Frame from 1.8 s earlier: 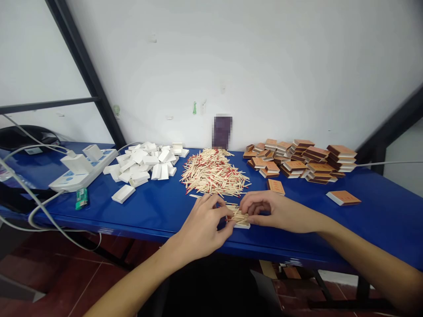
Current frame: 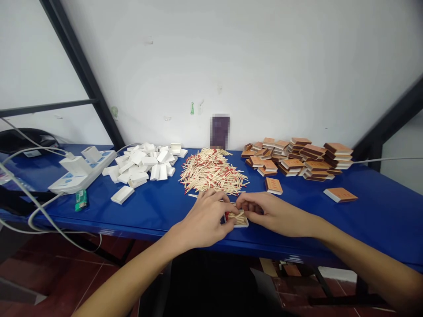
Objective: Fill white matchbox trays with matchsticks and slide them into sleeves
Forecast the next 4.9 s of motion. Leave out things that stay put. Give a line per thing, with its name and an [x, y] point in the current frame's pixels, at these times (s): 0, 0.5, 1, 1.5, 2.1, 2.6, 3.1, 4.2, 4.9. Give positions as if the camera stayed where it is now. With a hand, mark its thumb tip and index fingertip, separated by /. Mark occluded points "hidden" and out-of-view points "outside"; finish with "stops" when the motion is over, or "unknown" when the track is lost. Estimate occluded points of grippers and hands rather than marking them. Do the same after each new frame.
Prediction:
white matchbox tray: [237, 220] [237, 224] [228, 221] [222, 223] [222, 222] [222, 222] [220, 221] [218, 217] [216, 218]
small bunch of matchsticks: [230, 206] [230, 206] [230, 206] [227, 207] [224, 207] [224, 207] [228, 204] [217, 207] [212, 214]
left hand: [236, 219]/[241, 218] [235, 231]/[239, 219] [226, 228]/[229, 220] [220, 231]/[223, 216] [216, 231]/[212, 209] [221, 234]/[220, 209] [219, 228]/[216, 216] [217, 224]/[215, 213] [215, 224]/[216, 206]
right hand: [243, 212]/[240, 215] [242, 221]/[245, 225] [236, 207]/[239, 212] [240, 206]/[244, 210] [230, 209]/[229, 207] [232, 209]/[234, 210] [237, 206]/[240, 207] [231, 208]/[230, 210] [220, 222]/[222, 221]

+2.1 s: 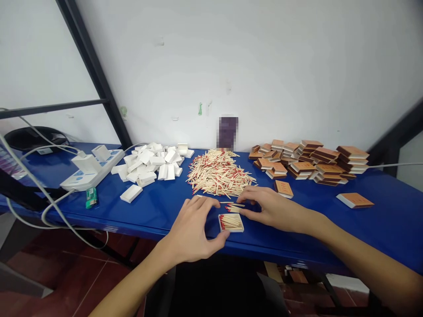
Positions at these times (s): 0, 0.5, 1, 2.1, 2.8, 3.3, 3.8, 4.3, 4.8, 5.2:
small bunch of matchsticks: [234, 208] [234, 208] [238, 205] [228, 208] [224, 214] [225, 214] [226, 216] hidden hidden hidden
left hand: [226, 232]/[221, 210] [230, 235]/[229, 210] [229, 230]/[225, 217] [226, 226]/[223, 214] [224, 225]/[224, 207] [218, 215]/[227, 206] [221, 218]/[225, 208] [219, 215]/[226, 207] [221, 226]/[234, 220] [221, 225]/[231, 209]
right hand: [239, 210]/[238, 208] [240, 210]/[242, 212] [246, 208]/[249, 209] [240, 209]/[239, 212] [230, 223]/[231, 223] [235, 216]/[237, 221] [233, 215]/[234, 220] [232, 219]/[234, 223] [235, 205]/[234, 207] [241, 205]/[243, 209]

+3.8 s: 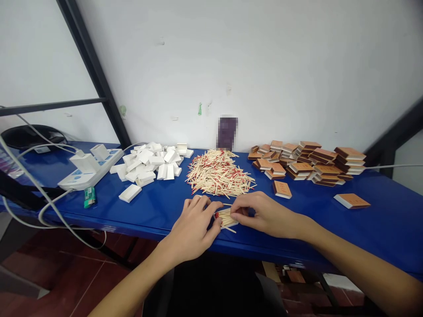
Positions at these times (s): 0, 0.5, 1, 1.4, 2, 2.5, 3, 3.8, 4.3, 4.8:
orange matchbox sleeve: [282, 189] [282, 189] [282, 189] [282, 189] [282, 189] [282, 189] [281, 185] [247, 222] [250, 220] [250, 225]
single matchstick: [227, 204] [227, 204] [227, 204] [232, 203] [224, 213] hidden hidden hidden hidden hidden
left hand: [221, 218]/[224, 208] [219, 215]/[226, 207] [221, 227]/[234, 220] [221, 225]/[230, 209] [221, 227]/[229, 213] [221, 225]/[225, 217] [219, 224]/[230, 215] [222, 227]/[225, 211] [223, 231]/[228, 214] [225, 231]/[227, 216]
right hand: [232, 215]/[234, 220] [232, 219]/[233, 223] [234, 205]/[234, 207] [241, 205]/[243, 210] [231, 216]/[232, 218] [238, 231]/[223, 221] [274, 186]/[281, 178] [249, 226]/[241, 209] [250, 225]/[241, 211] [252, 231]/[244, 219]

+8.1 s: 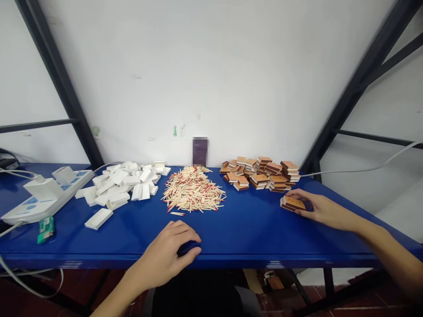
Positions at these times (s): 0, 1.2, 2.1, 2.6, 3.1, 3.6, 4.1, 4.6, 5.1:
pile of red-tipped matchsticks: [192, 191] [192, 191] [193, 200] [193, 200] [194, 201] [200, 193] [193, 189] [192, 194] [192, 194]
left hand: [199, 248]/[201, 246] [167, 181]/[178, 191] [190, 161]/[194, 168] [188, 164]/[194, 169] [188, 163]/[194, 170] [193, 186]/[197, 175] [213, 212]/[216, 199] [158, 167]/[156, 167] [154, 168]/[157, 168]
right hand: [292, 208]/[285, 197] [211, 171]/[209, 173] [209, 170]/[205, 172] [208, 172]/[206, 174] [212, 173]/[208, 175] [219, 175]/[216, 176] [204, 163]/[208, 160] [200, 163]/[207, 166] [199, 163]/[207, 166]

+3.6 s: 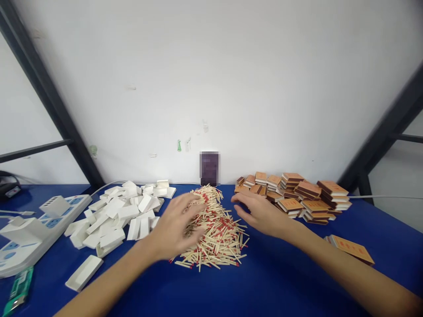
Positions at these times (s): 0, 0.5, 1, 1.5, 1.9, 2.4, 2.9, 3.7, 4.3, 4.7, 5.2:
white matchbox tray: hidden hidden hidden hidden [149, 216] outside outside outside outside outside outside
orange matchbox sleeve: hidden hidden hidden hidden hidden hidden [248, 205] [245, 292] outside stops
pile of red-tipped matchsticks: [213, 231] [204, 222] [202, 234] stops
left hand: [204, 227]/[208, 207] [232, 265]/[236, 244] [160, 194]/[158, 191] [155, 196]/[159, 193] [160, 207]/[169, 204] outside [163, 279]/[180, 275] [152, 258]/[173, 251] outside/[207, 298] outside/[204, 308] outside/[207, 306]
right hand: [236, 204]/[231, 203] [214, 181]/[219, 177] [210, 180]/[218, 182] [209, 180]/[218, 182] [210, 180]/[219, 183] [236, 195]/[233, 195] [256, 211]/[243, 202] [252, 283]/[236, 287] [231, 265]/[235, 262] [234, 265]/[235, 263] [233, 257]/[234, 258]

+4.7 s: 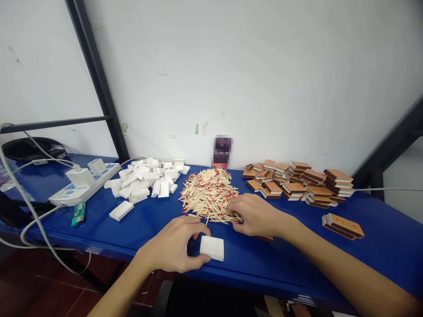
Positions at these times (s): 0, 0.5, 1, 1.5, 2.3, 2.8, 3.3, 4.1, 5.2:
few matchsticks: hidden [234, 214] [237, 212] [220, 217] [213, 241] stops
left hand: [208, 259]/[210, 241] [210, 255]/[211, 240] [210, 258]/[212, 239] [208, 227]/[210, 216] [209, 257]/[215, 243] [208, 255]/[210, 241] [208, 254]/[197, 241] [207, 256]/[202, 247] [206, 255]/[209, 240]
right hand: [235, 222]/[237, 221] [236, 218]/[236, 218] [239, 215]/[242, 217] [230, 221]/[231, 224] [221, 244]/[218, 242] [226, 223]/[212, 222] [218, 238]/[215, 241] [220, 225]/[223, 225] [224, 242]/[227, 244]

